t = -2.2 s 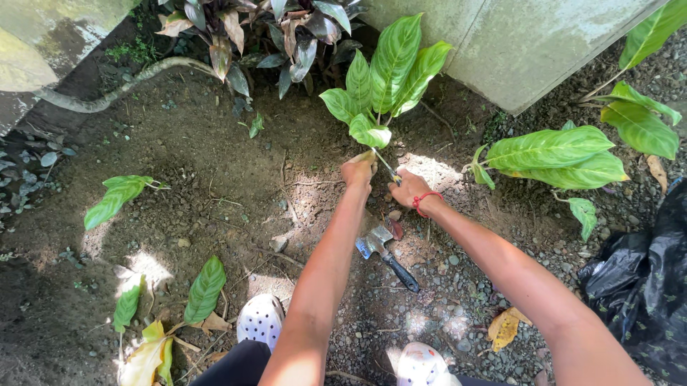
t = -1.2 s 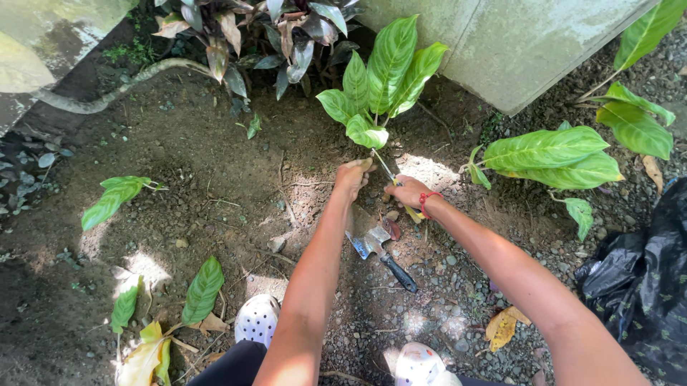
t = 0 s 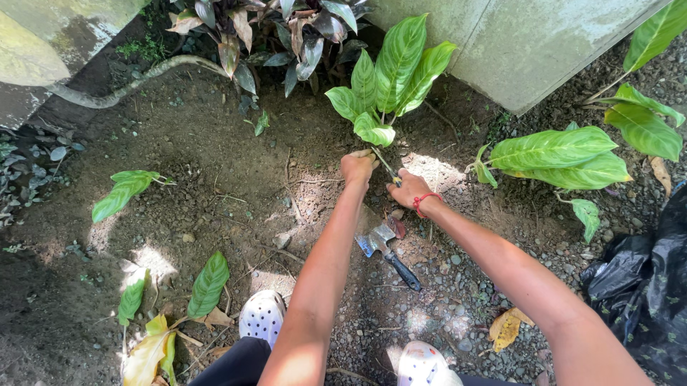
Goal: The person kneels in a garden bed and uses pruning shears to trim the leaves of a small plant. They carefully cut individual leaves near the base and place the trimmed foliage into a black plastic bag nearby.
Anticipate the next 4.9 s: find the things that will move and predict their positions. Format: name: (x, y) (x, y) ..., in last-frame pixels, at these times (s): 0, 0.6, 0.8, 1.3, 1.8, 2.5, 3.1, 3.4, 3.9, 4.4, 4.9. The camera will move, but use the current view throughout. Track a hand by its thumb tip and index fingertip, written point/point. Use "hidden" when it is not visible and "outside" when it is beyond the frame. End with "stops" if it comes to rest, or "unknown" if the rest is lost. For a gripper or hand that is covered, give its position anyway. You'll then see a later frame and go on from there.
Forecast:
yellow-handled pruning shears: (397, 180) (400, 178) (399, 177) (401, 179) (400, 175) (417, 176) (414, 180) (410, 176) (388, 191) (392, 180) (390, 182)
left hand: (373, 155)/(371, 151) (375, 150)/(374, 144) (375, 150)/(373, 145) (376, 149)/(374, 145) (376, 148)/(374, 145) (384, 138)/(380, 135) (383, 164)/(376, 168) (358, 168)/(364, 172) (358, 167)/(347, 153) (370, 154)/(365, 147) (369, 155)/(366, 145)
right hand: (387, 186)/(400, 185) (388, 185)/(394, 185) (388, 183)/(396, 186) (387, 184)/(394, 187) (391, 182)/(401, 180) (407, 181)/(423, 185) (403, 181)/(410, 190) (399, 180)/(414, 186) (379, 200)/(390, 187) (386, 184)/(393, 185) (380, 189)/(389, 188)

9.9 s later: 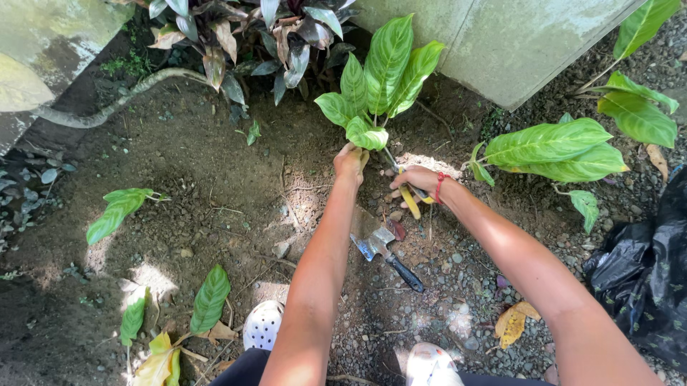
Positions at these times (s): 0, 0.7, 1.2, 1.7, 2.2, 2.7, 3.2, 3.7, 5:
yellow-handled pruning shears: (401, 175) (417, 151) (415, 186) (482, 192) (538, 215) stops
black plastic bag: (644, 273) (644, 273) (644, 273) (644, 273) (644, 273) outside outside outside outside
dark brown clump of husk: hidden hidden hidden hidden hidden hidden hidden (649, 210) (637, 200)
left hand: (361, 146)/(360, 140) (365, 150)/(364, 146) (386, 145)/(387, 147) (486, 143)/(488, 155) (628, 177)/(631, 169) (612, 221)/(598, 208) (598, 220)/(655, 223) (581, 230)/(576, 218) (587, 185)/(584, 184)
right hand: (393, 185)/(389, 179) (410, 156)/(412, 137) (401, 193)/(422, 179) (480, 189)/(504, 176) (624, 208)/(615, 191) (674, 219)/(657, 205) (683, 218)/outside (662, 219)/(654, 217) (626, 199)/(677, 198)

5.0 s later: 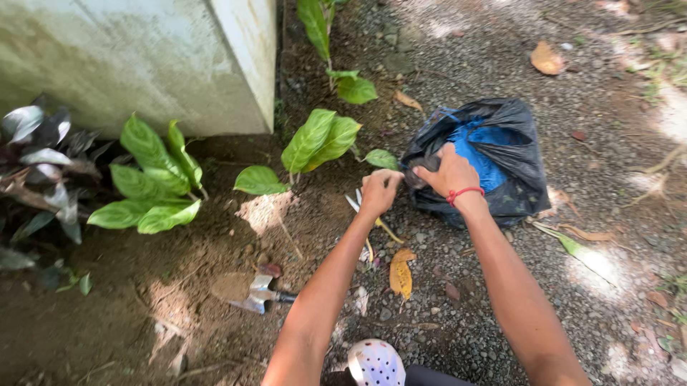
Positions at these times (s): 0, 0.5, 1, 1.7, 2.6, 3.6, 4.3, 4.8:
yellow-handled pruning shears: (363, 216) (363, 216) (389, 232) (365, 230) (276, 248) (262, 243) (264, 245) (281, 247)
dark brown clump of husk: (423, 169) (289, 230) (300, 238) (291, 217) (238, 236) (231, 230) (229, 231) (244, 232)
left hand: (399, 175)/(401, 174) (266, 224)/(300, 235) (301, 234)/(290, 230) (301, 217)/(296, 216) (222, 223)/(234, 225) (208, 218)/(219, 217) (209, 221)/(219, 220) (221, 222)/(232, 221)
right hand: (416, 172)/(443, 156) (293, 244)/(293, 216) (378, 238)/(396, 217) (358, 229)/(359, 235) (272, 260)/(277, 250) (257, 256)/(261, 236) (261, 257)/(265, 239) (272, 256)/(280, 248)

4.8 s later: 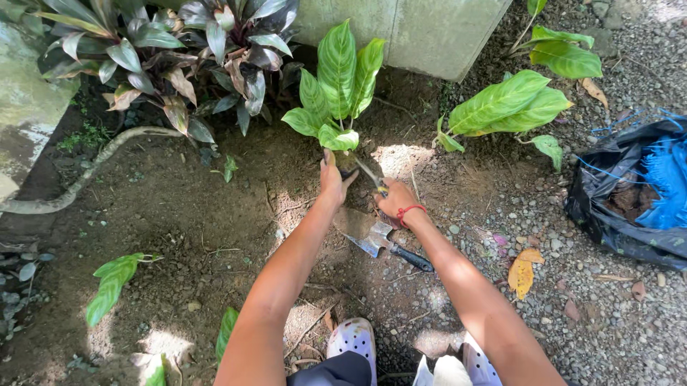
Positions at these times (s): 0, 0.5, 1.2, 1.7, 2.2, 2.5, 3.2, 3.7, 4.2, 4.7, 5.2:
yellow-handled pruning shears: (382, 190) (373, 191) (369, 193) (372, 187) (373, 189) (372, 192) (361, 189) (367, 190) (365, 184) (370, 193) (374, 189)
dark brown clump of husk: (345, 166) (341, 162) (335, 167) (340, 165) (337, 169) (340, 168) (335, 171) (339, 174) (339, 171) (338, 170) (330, 168)
right hand: (377, 197)/(384, 191) (372, 200)/(375, 182) (364, 201)/(374, 182) (366, 189)/(375, 177) (373, 195)/(376, 176) (367, 196)/(372, 196) (360, 194)/(368, 191) (360, 195)/(372, 184) (361, 188)/(371, 188) (359, 196)/(361, 197) (371, 204)/(371, 182)

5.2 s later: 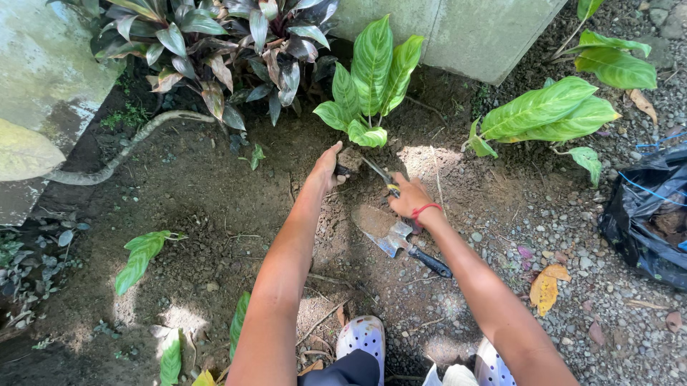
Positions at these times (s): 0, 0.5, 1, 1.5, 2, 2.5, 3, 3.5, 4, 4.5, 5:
yellow-handled pruning shears: (392, 187) (384, 187) (388, 190) (379, 193) (386, 195) (383, 191) (392, 191) (395, 188) (397, 190) (410, 181) (408, 182)
dark brown clump of husk: (348, 162) (351, 166) (354, 168) (361, 171) (351, 172) (361, 173) (360, 172) (342, 178) (351, 167) hidden hidden
left hand: (341, 142)/(347, 152) (346, 148)/(348, 148) (348, 148)/(353, 152) (349, 155)/(350, 157) (339, 154)/(348, 155) (348, 156)/(350, 158) (347, 153)/(349, 152) (347, 177)/(337, 171) (357, 179)/(348, 163) (371, 169)/(374, 164) (381, 155)/(372, 146)
right hand: (388, 202)/(389, 179) (380, 205)/(385, 175) (384, 200)/(387, 176) (371, 203)/(382, 187) (387, 207)/(386, 189) (379, 202)/(390, 180) (393, 201)/(393, 183) (391, 201)/(392, 187) (391, 202)/(394, 181) (398, 191)/(400, 185) (398, 190)/(398, 184)

